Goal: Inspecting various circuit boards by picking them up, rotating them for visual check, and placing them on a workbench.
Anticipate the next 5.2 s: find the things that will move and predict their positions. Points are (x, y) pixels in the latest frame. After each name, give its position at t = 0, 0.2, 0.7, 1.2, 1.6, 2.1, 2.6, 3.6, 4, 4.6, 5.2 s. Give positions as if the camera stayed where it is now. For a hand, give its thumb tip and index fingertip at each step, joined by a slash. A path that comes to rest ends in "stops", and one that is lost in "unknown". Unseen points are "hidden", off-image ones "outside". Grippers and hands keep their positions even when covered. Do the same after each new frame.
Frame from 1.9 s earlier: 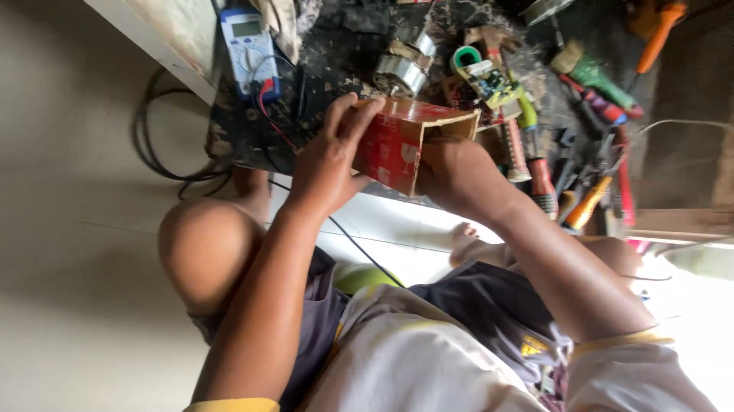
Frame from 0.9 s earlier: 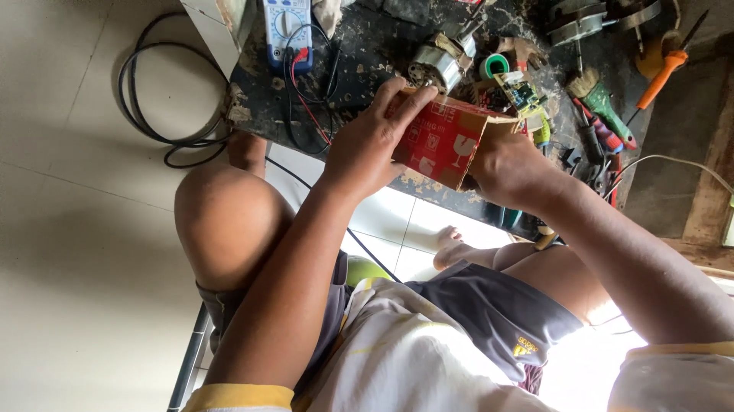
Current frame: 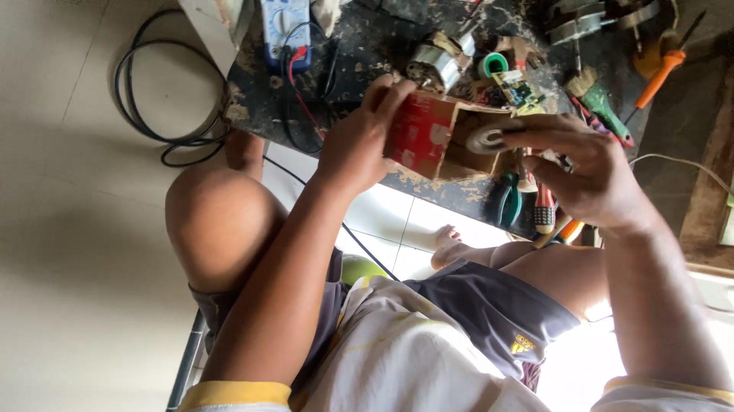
cardboard box with red tape: (445, 135) (447, 135) (433, 143) (426, 138) (418, 138) (418, 140) (422, 140) (439, 115) (440, 116) (385, 79) (455, 122)
small brown grinding disc: (493, 137) (540, 159) (494, 180) (488, 178) (490, 176) (473, 175) (477, 177) (461, 186) (445, 198) (441, 198) (470, 182)
left hand: (396, 154)/(411, 88) (394, 143)/(407, 85) (384, 142)/(406, 91) (380, 141)/(397, 83) (380, 143)/(387, 85) (364, 145)/(384, 85) (368, 140)/(389, 85) (419, 143)/(408, 84) (426, 144)/(409, 84) (389, 149)/(315, 108) (414, 148)/(416, 101)
right hand: (528, 157)/(505, 139) (554, 172)/(558, 172) (507, 201)/(505, 202) (491, 194)/(501, 181) (496, 187)/(500, 188) (480, 187)/(489, 189) (483, 188)/(491, 184) (468, 191)/(478, 198) (453, 201)/(456, 206) (451, 206)/(455, 206) (475, 190)/(482, 201)

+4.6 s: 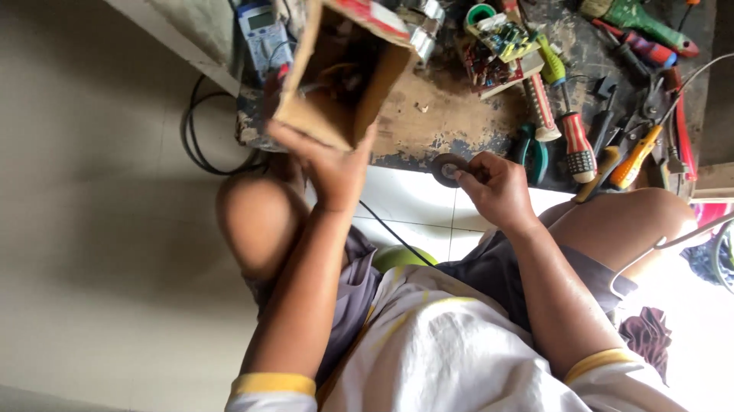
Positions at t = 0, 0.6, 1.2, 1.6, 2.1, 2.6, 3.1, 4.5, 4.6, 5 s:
cardboard box with red tape: (342, 71) (405, 90) (391, 138) (403, 137) (393, 131) (396, 128) (384, 123) (407, 194) (403, 196) hidden
small brown grinding disc: (450, 171) (477, 147) (470, 143) stops
small round circuit board with wires: (381, 105) (381, 105) (381, 105) (388, 123) (396, 144) (395, 136) (397, 131) hidden hidden hidden
left hand: (369, 133)/(286, 114) (381, 125)/(349, 81) (338, 159)/(376, 87) (375, 162)/(415, 108) (384, 161)/(372, 84) (387, 152)/(375, 79) (388, 151)/(358, 77) (330, 126)/(309, 75) (324, 119)/(298, 67) (338, 120)/(299, 65)
right hand: (462, 177)/(466, 176) (484, 155)/(494, 165) (488, 172)/(472, 164) (377, 172)/(386, 172) (398, 181)/(388, 162) (397, 172)/(398, 169) (403, 155)/(412, 155) (421, 203)/(429, 204) (415, 195)/(414, 181) (388, 182)/(392, 169)

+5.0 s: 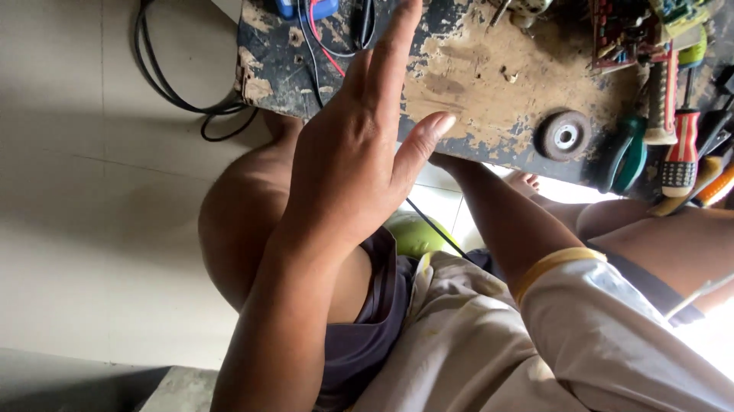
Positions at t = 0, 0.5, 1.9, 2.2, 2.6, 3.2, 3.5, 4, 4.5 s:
yellow-green circuit board: hidden hidden outside outside (641, 16) (583, 35) (575, 2) outside (535, 9)
left hand: (449, 112)/(410, 7) (474, 128)/(478, 49) (650, 44)/outside (670, 49)/outside (582, 82)/outside (528, 101)/outside (533, 70)/outside (523, 55)/outside (499, 65)/outside
right hand: (417, 145)/(421, 127) (464, 238)/(455, 230) (545, 148)/(561, 117) (539, 153)/(561, 103) (653, 87)/(651, 70) (639, 65)/(632, 61) (600, 109)/(601, 114) (485, 216)/(495, 219) (477, 217)/(496, 217)

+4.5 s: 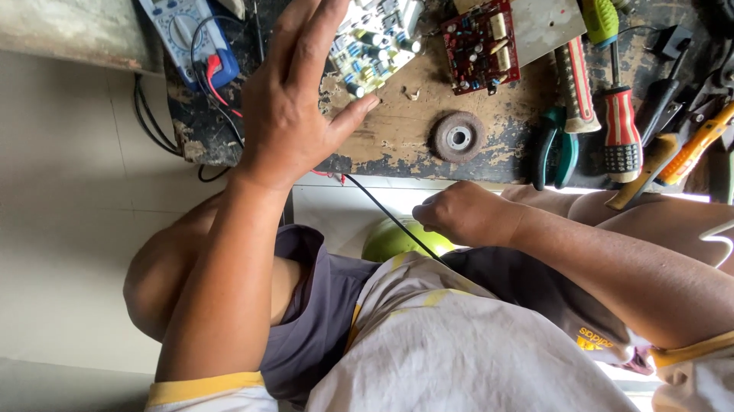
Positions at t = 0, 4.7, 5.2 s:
yellow-green circuit board: (373, 46) hidden (376, 119)
red circuit board: (481, 48) (393, 109) (377, 83)
left hand: (378, 92)/(333, 2) (381, 100)/(365, 103) (353, 75)/(347, 72)
right hand: (422, 225)/(439, 223) (429, 130)/(441, 62) unknown

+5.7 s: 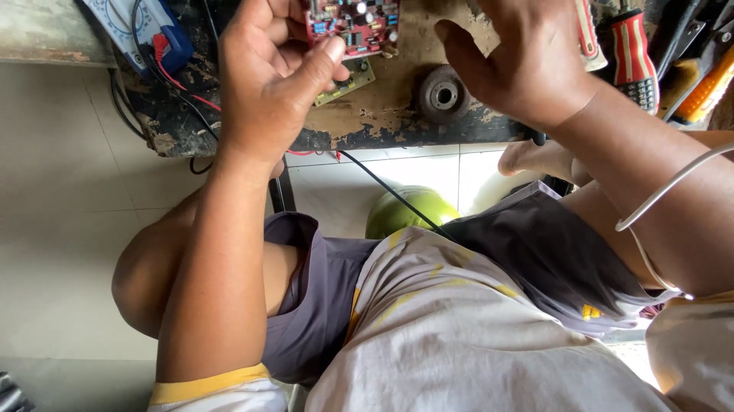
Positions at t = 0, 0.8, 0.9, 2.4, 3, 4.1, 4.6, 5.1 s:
red circuit board: (353, 25) (394, 28) (393, 28) (404, 19) (421, 48) (416, 51) (412, 50) (408, 57)
left hand: (337, 43)/(318, 22) (410, 69)/(365, 41) (408, 70)/(364, 43) (396, 47)/outside (377, 41)/(403, 23) (375, 43)/(389, 37) (375, 42)/(391, 33) (395, 56)/(395, 52)
right hand: (445, 20)/(467, 23) (437, 9)/(432, 39) (433, 14)/(431, 39) (410, 91)/(425, 52) (407, 108)/outside (399, 98)/outside (399, 96)/outside (400, 102)/outside

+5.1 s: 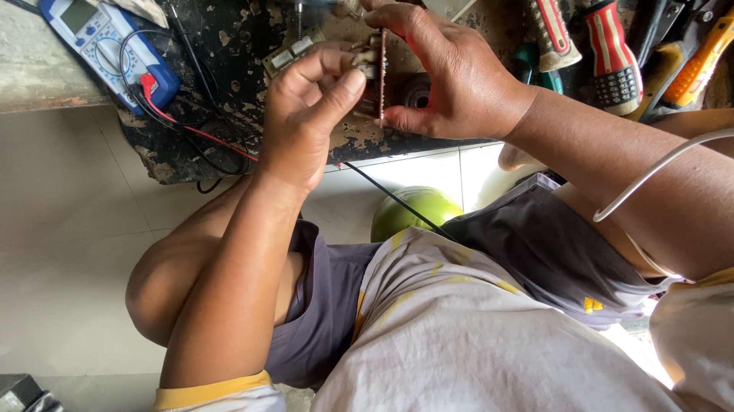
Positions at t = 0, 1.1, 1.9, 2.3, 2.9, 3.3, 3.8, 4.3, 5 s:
red circuit board: (376, 76) (379, 70) (370, 59) (355, 57) (357, 49) stops
left hand: (361, 78)/(363, 72) (357, 79)/(362, 69) (331, 62)/(314, 28) (322, 62)/(300, 30) (335, 75)/(303, 21) (334, 76)/(302, 17) (334, 81)/(300, 15) (328, 83)/(298, 19) (329, 85)/(300, 22)
right hand: (375, 118)/(373, 19) (377, 114)/(369, 20) (384, 112)/outside (394, 100)/(375, 6) (397, 72)/(375, 22) (395, 71)/(373, 16) (393, 67)/(372, 24) (396, 68)/(375, 33) (397, 68)/(367, 19)

